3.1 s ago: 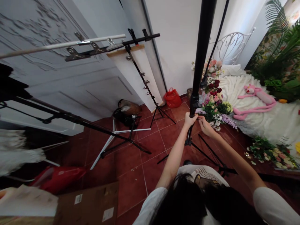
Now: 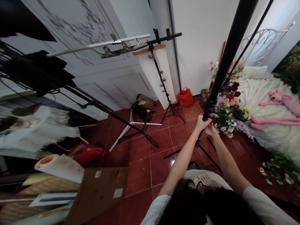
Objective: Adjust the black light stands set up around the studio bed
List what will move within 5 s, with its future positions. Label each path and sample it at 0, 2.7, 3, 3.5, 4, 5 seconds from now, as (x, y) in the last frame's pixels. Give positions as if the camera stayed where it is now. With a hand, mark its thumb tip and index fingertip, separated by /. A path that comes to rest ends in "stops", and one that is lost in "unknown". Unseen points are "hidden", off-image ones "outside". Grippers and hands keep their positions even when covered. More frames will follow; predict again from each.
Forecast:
black light stand with bowl reflector lamp: (210, 104) (201, 102) stops
right hand: (207, 118)/(202, 120) (283, 201)/(282, 199) (295, 217)/(292, 216) outside outside outside

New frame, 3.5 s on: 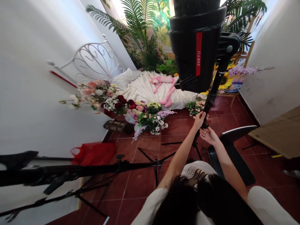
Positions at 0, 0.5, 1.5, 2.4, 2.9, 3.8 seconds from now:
right hand: (205, 126)/(205, 129) (203, 124)/(204, 125) (208, 123)/(210, 132) (204, 124)/(207, 132) (209, 128)/(212, 135) (207, 109)/(221, 99)

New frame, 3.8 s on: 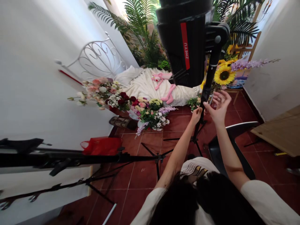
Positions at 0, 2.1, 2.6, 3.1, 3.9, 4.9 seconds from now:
black light stand with red-labeled LED lamp: (206, 94) (204, 100) (204, 101) stops
left hand: (201, 107)/(204, 113) (194, 104)/(201, 103) (197, 105)/(201, 106) (199, 105)/(202, 109) (199, 104)/(203, 113) (200, 105)/(203, 113)
right hand: (203, 104)/(217, 94) (194, 106)/(200, 103) (195, 106)/(199, 102) unknown

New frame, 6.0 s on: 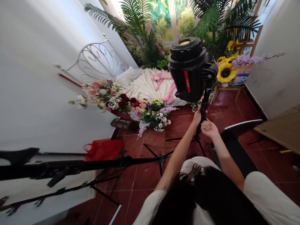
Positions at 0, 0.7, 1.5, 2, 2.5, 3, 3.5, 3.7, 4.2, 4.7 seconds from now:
black light stand with bowl reflector lamp: (67, 168) (67, 168) (76, 160) (78, 159) (80, 158) (87, 154) (85, 153) (88, 151) stops
black light stand with red-labeled LED lamp: (205, 101) (188, 130) stops
left hand: (200, 103)/(206, 110) (160, 154)/(162, 157) (94, 166)/(116, 156) (97, 165)/(118, 157) (97, 163)/(118, 156) (95, 164)/(118, 156) (96, 163)/(117, 156) (97, 164)/(118, 156) stops
right hand: (204, 119)/(210, 125) (200, 121)/(201, 122) (131, 148)/(128, 148) unknown

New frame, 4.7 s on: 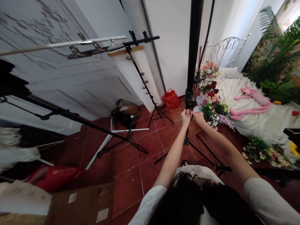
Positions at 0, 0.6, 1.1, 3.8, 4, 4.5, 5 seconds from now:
black light stand with bowl reflector lamp: (189, 98) (189, 98) (189, 99) (189, 106) stops
left hand: (187, 109)/(190, 115) (188, 109)/(190, 115) (188, 107)/(190, 115) (192, 118)/(189, 117) stops
right hand: (193, 115)/(192, 115) (194, 117)/(192, 110) (195, 116)/(191, 112) (191, 122)/(189, 116) (192, 120)/(189, 115) (192, 115)/(189, 114) (192, 111)/(194, 116)

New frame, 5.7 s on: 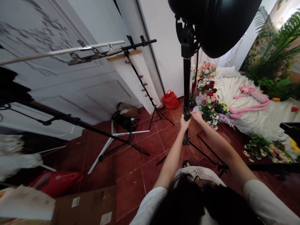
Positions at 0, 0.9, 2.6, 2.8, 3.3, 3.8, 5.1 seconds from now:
black light stand with red-labeled LED lamp: (280, 167) (280, 167) (280, 167) (280, 167) outside outside outside
right hand: (188, 112)/(192, 116) (194, 111)/(188, 116) (244, 156)/(244, 158) (257, 163)/(256, 165) (275, 179)/(269, 177) (281, 173)/(273, 183) (285, 153)/(297, 158)

